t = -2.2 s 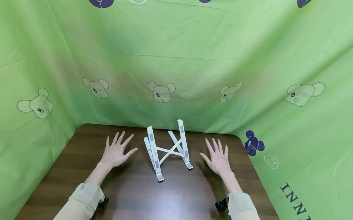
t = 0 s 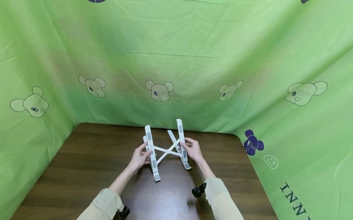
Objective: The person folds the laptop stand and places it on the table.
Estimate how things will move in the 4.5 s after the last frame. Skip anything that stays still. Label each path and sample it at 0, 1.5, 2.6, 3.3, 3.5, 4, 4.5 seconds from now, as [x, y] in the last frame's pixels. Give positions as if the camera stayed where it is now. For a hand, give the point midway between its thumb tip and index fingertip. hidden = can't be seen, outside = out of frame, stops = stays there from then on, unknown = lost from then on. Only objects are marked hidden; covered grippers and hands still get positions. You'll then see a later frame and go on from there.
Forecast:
left hand: [159, 147] [158, 141] [159, 139] stops

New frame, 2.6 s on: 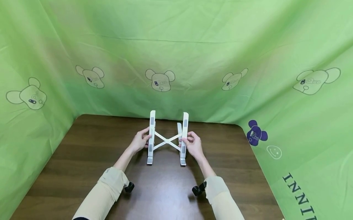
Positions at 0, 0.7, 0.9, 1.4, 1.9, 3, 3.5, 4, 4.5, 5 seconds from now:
left hand: [160, 131] [160, 129] [160, 129] [160, 129] [160, 129] [163, 131] [164, 130] [165, 130] [167, 130] [167, 131]

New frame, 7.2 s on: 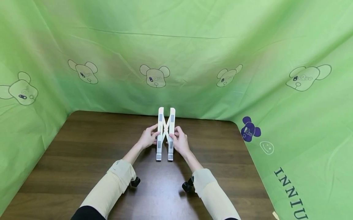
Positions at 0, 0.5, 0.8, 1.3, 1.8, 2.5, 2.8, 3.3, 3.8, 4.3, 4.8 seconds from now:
left hand: [169, 128] [169, 129] [171, 129] [171, 131] [171, 131] [171, 131] [170, 133] [167, 140] [170, 146] stops
right hand: [180, 134] [179, 134] [179, 134] [177, 135] [177, 135] [177, 135] [182, 130] [186, 119] [179, 118] [180, 120] [181, 120]

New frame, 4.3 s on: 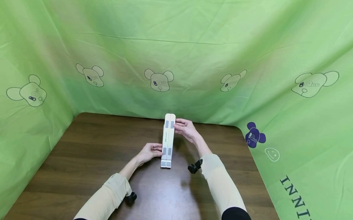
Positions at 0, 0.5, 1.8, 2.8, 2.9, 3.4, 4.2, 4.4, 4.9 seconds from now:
left hand: [173, 150] [172, 150] [167, 145] [159, 144] [157, 144] [155, 149] [156, 148] [155, 147] [154, 145]
right hand: [183, 123] [185, 124] [187, 127] [188, 128] [189, 126] [193, 121] stops

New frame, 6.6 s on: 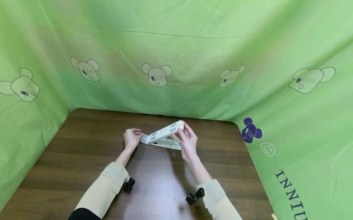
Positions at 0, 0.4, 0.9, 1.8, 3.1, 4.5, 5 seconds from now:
left hand: [152, 132] [153, 130] [155, 129] [152, 138] [158, 145] [160, 143] [161, 142]
right hand: [190, 126] [189, 128] [187, 132] [195, 143] [194, 156] [190, 159] [189, 160]

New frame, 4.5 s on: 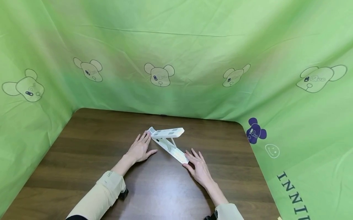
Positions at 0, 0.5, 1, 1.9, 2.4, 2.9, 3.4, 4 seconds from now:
right hand: [193, 159] [192, 160] [191, 161] [189, 162] [188, 162] [186, 162] [185, 163] [188, 161]

